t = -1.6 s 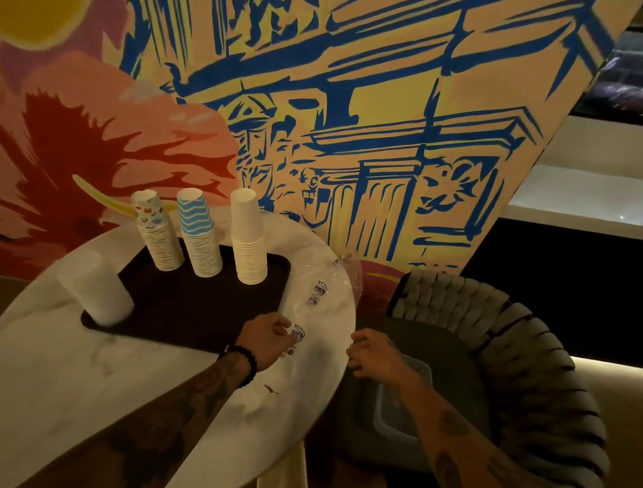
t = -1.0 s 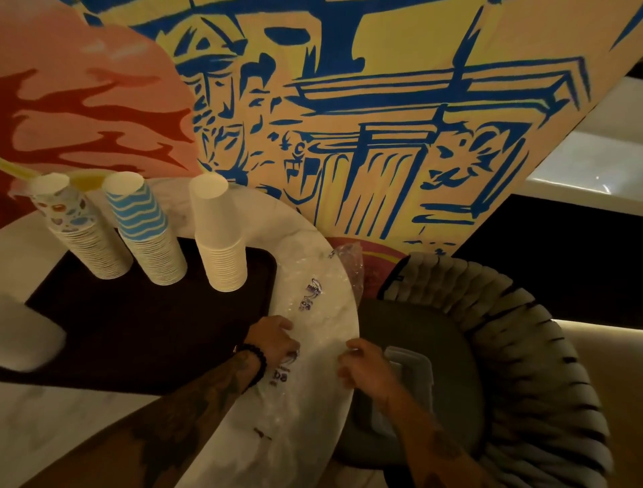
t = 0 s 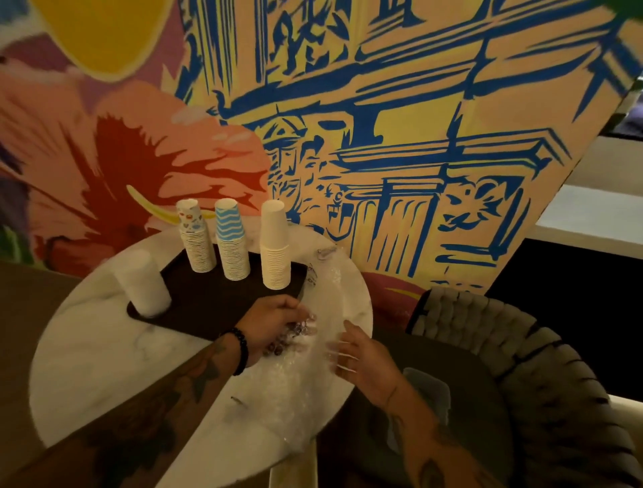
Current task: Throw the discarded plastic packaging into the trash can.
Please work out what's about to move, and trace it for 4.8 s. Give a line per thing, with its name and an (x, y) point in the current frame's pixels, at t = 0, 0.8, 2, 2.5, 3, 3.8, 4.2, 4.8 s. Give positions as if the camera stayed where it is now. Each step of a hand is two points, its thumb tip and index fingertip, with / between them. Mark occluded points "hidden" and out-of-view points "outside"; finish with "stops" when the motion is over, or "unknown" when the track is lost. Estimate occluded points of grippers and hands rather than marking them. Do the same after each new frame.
clear plastic wrapper with purple logo: (304, 344) (291, 404) (238, 374) (239, 365) (246, 360) (249, 312) (259, 296) (267, 321)
left hand: (307, 315)/(309, 315) (265, 340)/(270, 320) (201, 296)/(215, 284) (196, 287)/(211, 283) (204, 275)/(219, 271) (233, 318)/(240, 294) (234, 326)/(244, 311) (224, 320)/(247, 303)
right hand: (343, 324)/(333, 338) (321, 337)/(313, 312) (292, 320)/(271, 313) (295, 306)/(277, 305) (285, 295)/(286, 299) (263, 324)/(268, 307) (270, 322)/(270, 307) (289, 330)/(271, 313)

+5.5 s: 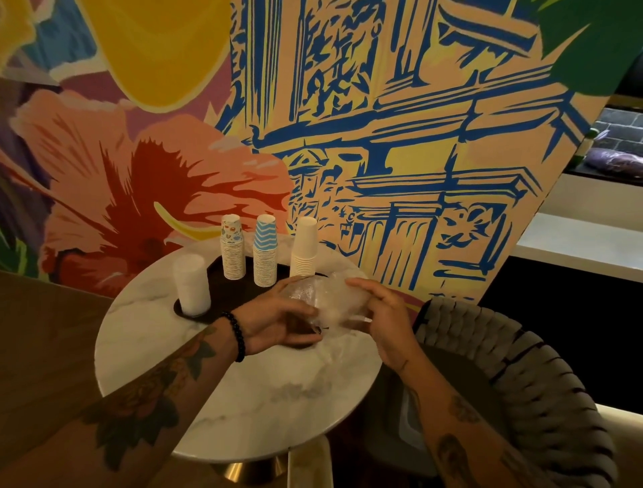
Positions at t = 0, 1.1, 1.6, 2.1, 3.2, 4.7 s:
clear plastic wrapper with purple logo: (328, 302) (350, 363) (380, 451) outside (304, 481) (304, 452)
left hand: (320, 320)/(317, 281) (345, 355)/(346, 330) (381, 483)/(383, 435) outside outside/(299, 476) (315, 376)/(311, 371)
right hand: (362, 301)/(343, 285) (351, 384)/(355, 357) (385, 478)/(387, 446) outside outside/(313, 480) (353, 395)/(354, 391)

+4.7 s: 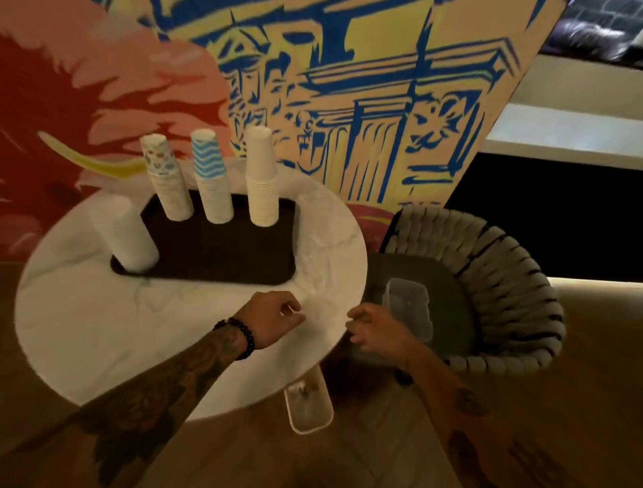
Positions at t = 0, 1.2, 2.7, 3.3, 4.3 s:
plain clear plastic wrapper: (320, 272) (313, 254) (262, 199) (221, 230) (290, 276)
left hand: (305, 316)/(299, 310) (304, 237)/(297, 235) (249, 195)/(244, 185) (155, 234)/(157, 239) (197, 208)/(213, 188)
right hand: (347, 325)/(347, 320) (329, 233)/(327, 233) (287, 211)/(281, 201) (256, 227)/(230, 219) (302, 308)/(291, 278)

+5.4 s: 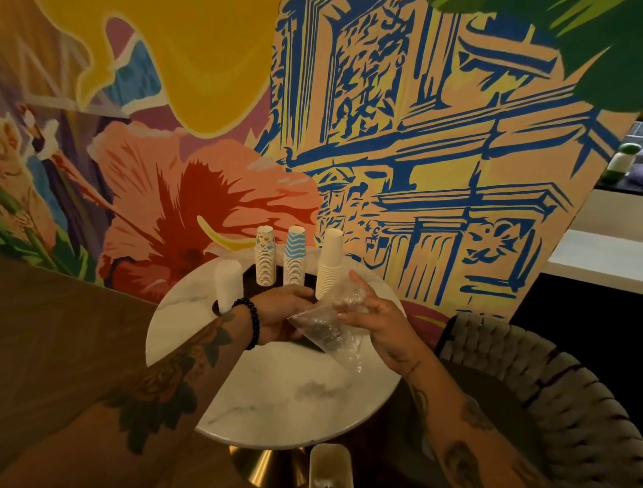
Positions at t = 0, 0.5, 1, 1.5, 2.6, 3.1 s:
plain clear plastic wrapper: (334, 324) (340, 321) (356, 360) (375, 455) outside outside
left hand: (319, 313)/(319, 301) (327, 280)/(346, 299) (351, 369)/(351, 351) (363, 476)/(358, 455) outside/(313, 485) outside
right hand: (336, 317)/(332, 301) (348, 300)/(347, 293) (362, 368)/(367, 350) (387, 465)/(394, 446) outside outside

